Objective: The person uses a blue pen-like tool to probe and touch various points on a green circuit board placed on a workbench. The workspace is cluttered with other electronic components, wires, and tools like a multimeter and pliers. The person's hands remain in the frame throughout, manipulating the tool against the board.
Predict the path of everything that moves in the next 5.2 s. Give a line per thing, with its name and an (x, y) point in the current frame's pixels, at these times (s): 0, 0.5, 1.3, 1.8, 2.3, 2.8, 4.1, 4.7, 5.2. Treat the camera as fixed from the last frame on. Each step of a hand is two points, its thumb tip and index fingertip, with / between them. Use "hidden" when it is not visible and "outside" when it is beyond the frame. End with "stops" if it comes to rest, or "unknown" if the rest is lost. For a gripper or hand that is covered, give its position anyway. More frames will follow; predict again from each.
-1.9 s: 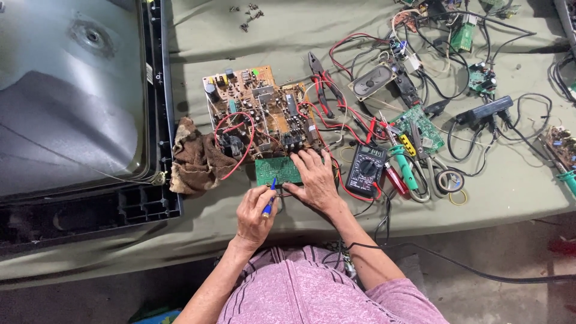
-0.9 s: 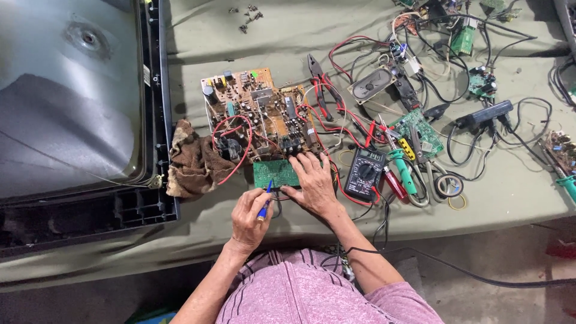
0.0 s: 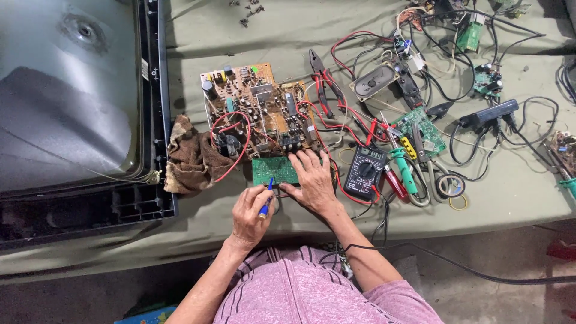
blue pen-like tool: (267, 197) (268, 199) (267, 200) (266, 198) (266, 197) (265, 198) (268, 186) stops
left hand: (274, 197)/(272, 192) (275, 199)/(273, 194) (274, 198)/(272, 194) (273, 198)/(272, 194) (273, 197)/(271, 193) (271, 197)/(270, 192) (275, 185)/(273, 181) (273, 185)/(270, 180) (273, 182)/(270, 177)

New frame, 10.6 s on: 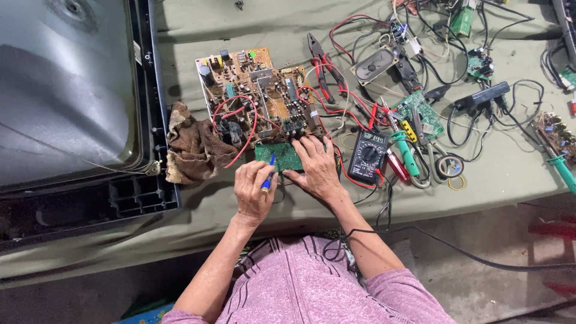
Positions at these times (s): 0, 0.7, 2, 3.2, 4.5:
left hand: (277, 171)/(274, 167) (285, 171)/(282, 166) (287, 170)/(284, 165) stops

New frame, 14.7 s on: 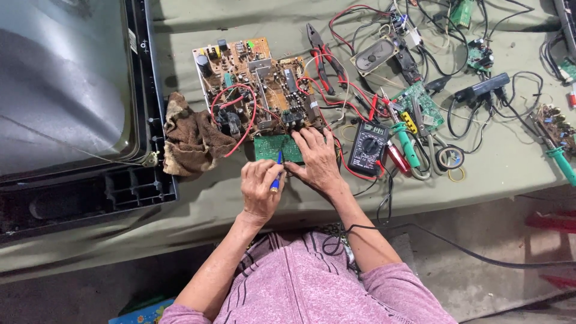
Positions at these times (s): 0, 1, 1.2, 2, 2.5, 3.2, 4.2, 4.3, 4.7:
blue pen-like tool: (277, 170) (283, 175) (283, 171) (285, 173) (286, 170) stops
left hand: (286, 171)/(283, 166) (292, 174)/(290, 170) (291, 171)/(288, 166) (294, 172)/(291, 167) (295, 170)/(293, 165) (297, 170)/(294, 164) (298, 173)/(296, 168) (297, 169)/(295, 164) (299, 168)/(296, 164)
right hand: (282, 164)/(293, 131) (287, 164)/(293, 132) (287, 163)/(293, 131) (289, 162)/(293, 133) stops

